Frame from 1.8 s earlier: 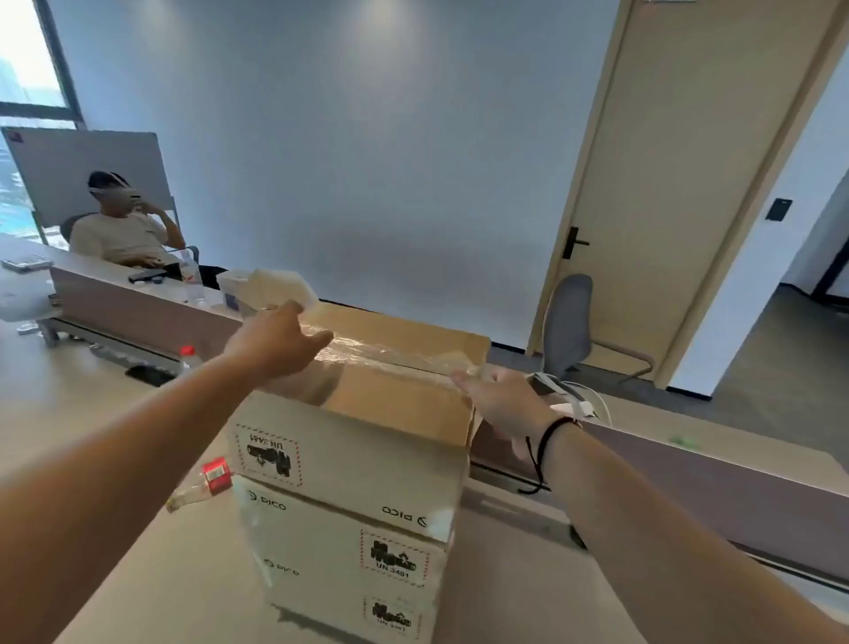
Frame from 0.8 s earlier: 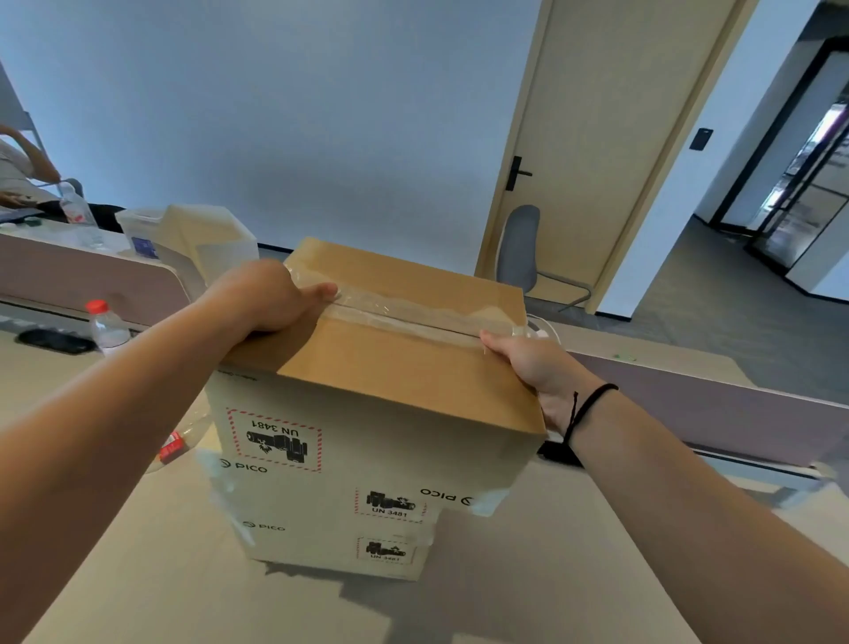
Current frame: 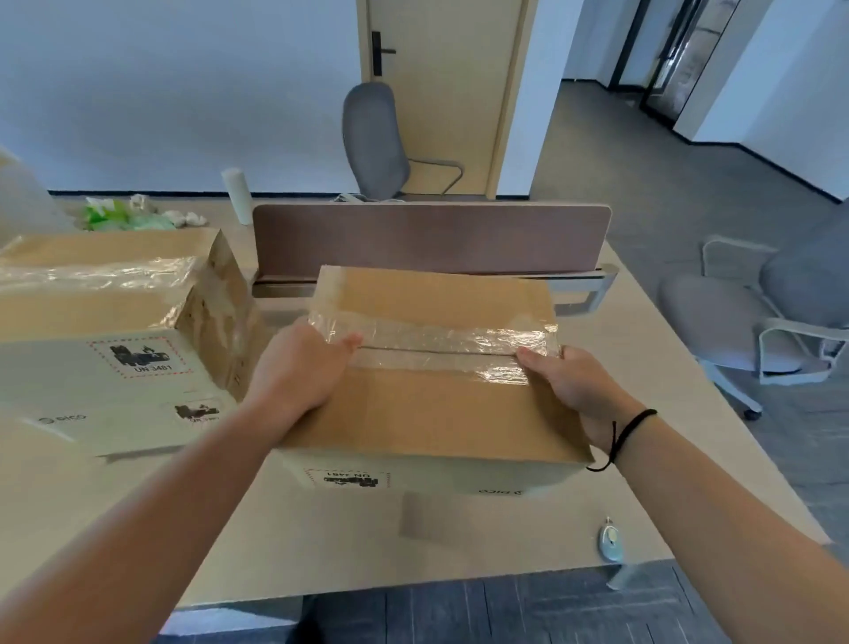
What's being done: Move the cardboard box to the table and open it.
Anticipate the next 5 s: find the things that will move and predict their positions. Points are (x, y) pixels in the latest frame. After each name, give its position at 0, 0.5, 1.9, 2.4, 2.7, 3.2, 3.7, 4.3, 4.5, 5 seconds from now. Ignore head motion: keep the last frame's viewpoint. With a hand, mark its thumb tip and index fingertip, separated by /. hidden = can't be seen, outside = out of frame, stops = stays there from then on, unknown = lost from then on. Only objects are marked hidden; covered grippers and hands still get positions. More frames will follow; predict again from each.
taped brown cardboard box: (435, 378) (464, 487) stops
small light blue box cutter: (610, 540) (610, 540) (610, 540) (612, 539) (614, 537) (606, 453) (408, 472) (365, 479) (360, 480) (367, 478)
left hand: (353, 329)/(323, 364) (390, 460)/(362, 476) (534, 483)/(500, 434) (576, 497)/(546, 451) (575, 498)/(546, 452) (492, 491)/(454, 452) (380, 489)/(369, 485) (353, 489)/(367, 502) stops
right hand: (513, 350)/(513, 363) (527, 458)/(526, 454) (604, 506)/(619, 497) (607, 539)/(625, 555) (610, 537)/(625, 552) (603, 445)/(599, 461) (400, 473)/(401, 470) (359, 480)/(366, 480) stops

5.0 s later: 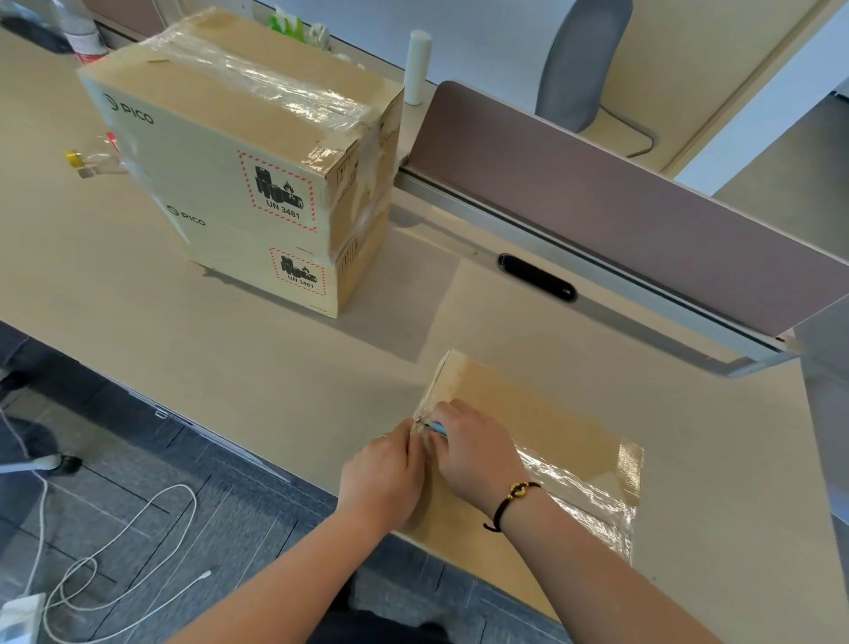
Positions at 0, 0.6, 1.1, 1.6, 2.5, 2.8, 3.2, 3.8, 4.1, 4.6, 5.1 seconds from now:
small light blue box cutter: (435, 428) (443, 432) (492, 457) (540, 484) (644, 541) (650, 543) (652, 546) (660, 529) (658, 522) (654, 548) (653, 571)
left hand: (417, 428)/(419, 447) (415, 428)/(420, 442) (428, 435)/(425, 402) (497, 480)/(497, 438) (599, 547)/(587, 510) (630, 557)/(611, 524) (641, 566)/(615, 513) (644, 567)/(622, 481) (643, 567)/(624, 489) (638, 547)/(630, 491) (641, 554)/(628, 490)
right hand: (428, 427)/(434, 426) (435, 428)/(438, 427) (487, 454)/(487, 455) (536, 479)/(534, 482) (638, 533)/(635, 537) (647, 536)/(640, 538) (640, 539)/(631, 534) (654, 514)/(648, 514) (649, 509)/(642, 507) (642, 531)/(640, 539) (644, 550)/(644, 565)

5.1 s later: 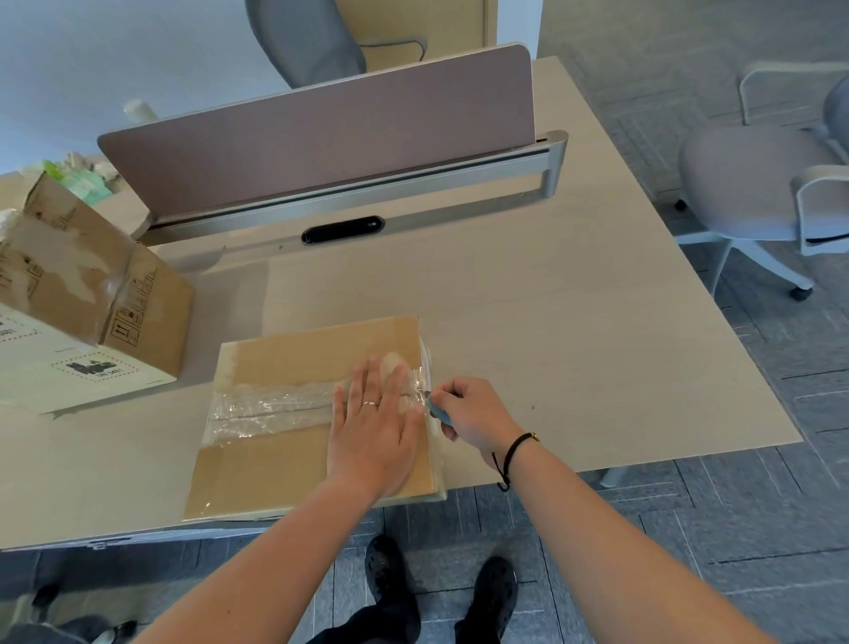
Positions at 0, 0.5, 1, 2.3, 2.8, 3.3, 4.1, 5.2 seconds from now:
small light blue box cutter: (438, 409) (440, 419) (436, 414) (418, 390) (249, 406) (143, 424) (152, 448) (157, 419)
left hand: (416, 402)/(396, 359) (440, 434)/(398, 368) (431, 438)/(418, 385) (318, 425)/(291, 399) (196, 449)/(201, 462) (201, 451)/(198, 459) (206, 452)/(203, 466) (193, 457)/(197, 468)
right hand: (435, 397)/(431, 409) (433, 400)/(433, 412) (431, 398)/(430, 412) (416, 379)/(408, 378) (265, 403)/(264, 398) (175, 426)/(176, 435) (177, 462)/(180, 460) (184, 436)/(187, 412)

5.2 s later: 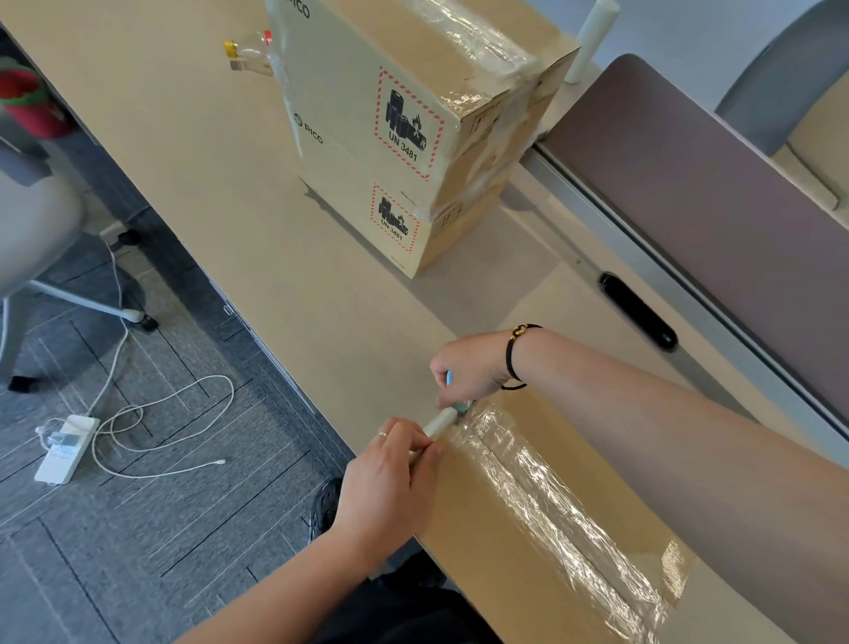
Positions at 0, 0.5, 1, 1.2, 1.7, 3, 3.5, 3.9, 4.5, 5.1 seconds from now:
small light blue box cutter: (452, 390) (449, 381) (476, 351) (492, 357) (634, 501) outside outside outside stops
left hand: (436, 446)/(423, 452) (467, 432)/(435, 430) (464, 429)/(443, 425) (470, 428)/(456, 394) (552, 496)/(553, 447) outside/(677, 624) (613, 622)/(615, 574) (479, 495)/(478, 430) (490, 423)/(485, 431) (436, 539)/(431, 527)
right hand: (434, 403)/(457, 388) (442, 410)/(445, 397) (454, 372)/(468, 360) (456, 367)/(485, 363) (608, 465)/(616, 487) outside outside (645, 643)/(646, 640) outside outside

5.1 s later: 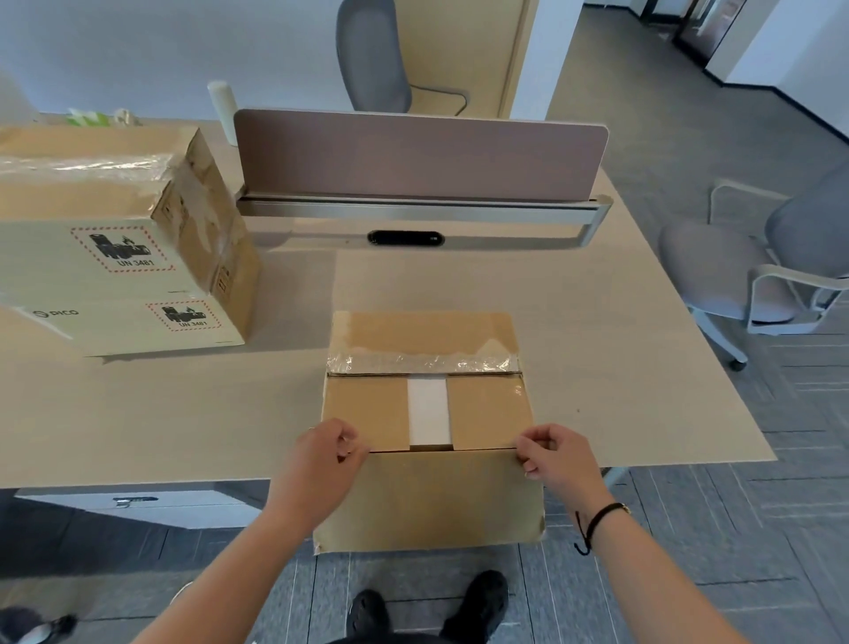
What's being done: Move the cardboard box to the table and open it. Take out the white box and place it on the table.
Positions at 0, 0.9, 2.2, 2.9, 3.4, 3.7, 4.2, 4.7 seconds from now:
taped brown cardboard box: (427, 425) (427, 425) (427, 425) (425, 391) (425, 394) (426, 403) stops
left hand: (363, 442)/(355, 440) (363, 362)/(343, 370) (409, 351)/(393, 311) (410, 374)/(406, 347) (328, 367)/(322, 329) (322, 380)/(307, 357) (321, 379)/(311, 356) (376, 374)/(352, 369)
right hand: (515, 443)/(520, 444) (505, 356)/(510, 377) (459, 329)/(470, 299) (455, 372)/(459, 370) (533, 361)/(535, 338) (522, 377)/(534, 352) (518, 378)/(530, 351) (486, 373)/(499, 361)

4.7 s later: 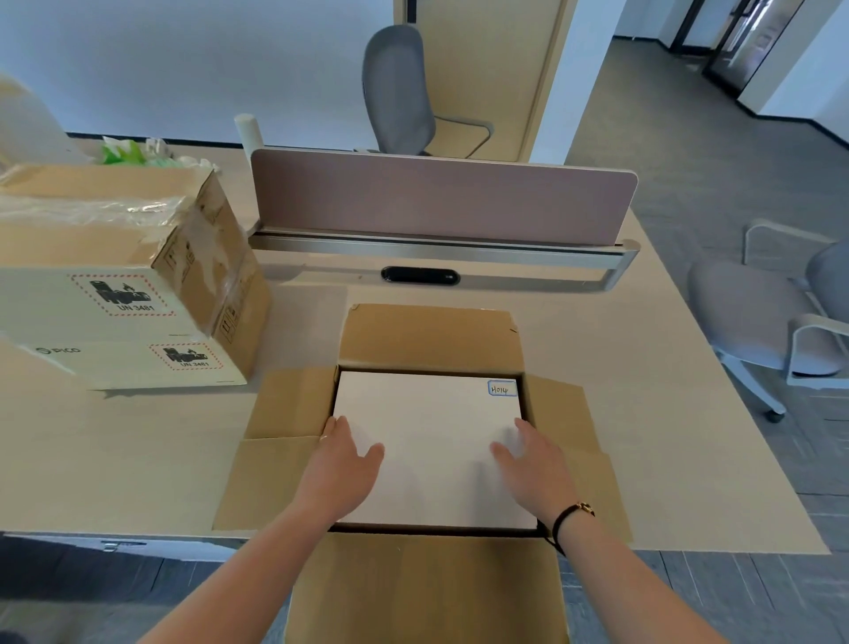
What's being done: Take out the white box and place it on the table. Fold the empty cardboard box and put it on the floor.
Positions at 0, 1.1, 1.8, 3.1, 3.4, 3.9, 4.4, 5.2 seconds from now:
taped brown cardboard box: (427, 467) (427, 467) (409, 442) (392, 430) stops
white box with small label: (428, 449) (428, 447) (405, 413) (543, 347) (704, 328) (726, 363) (690, 323) (678, 289)
left hand: (375, 441)/(351, 430) (390, 423)/(340, 442) (362, 391)/(308, 409) (491, 298)/(434, 323) (655, 293)/(597, 318) (688, 342)/(628, 348) (651, 310)/(618, 318) (647, 277)/(598, 279)
right hand: (497, 444)/(511, 428) (469, 429)/(493, 450) (461, 387)/(489, 414) (608, 315)/(634, 332) (750, 303)/(763, 324) (760, 351)/(760, 369) (717, 314)/(727, 331) (701, 277)/(715, 291)

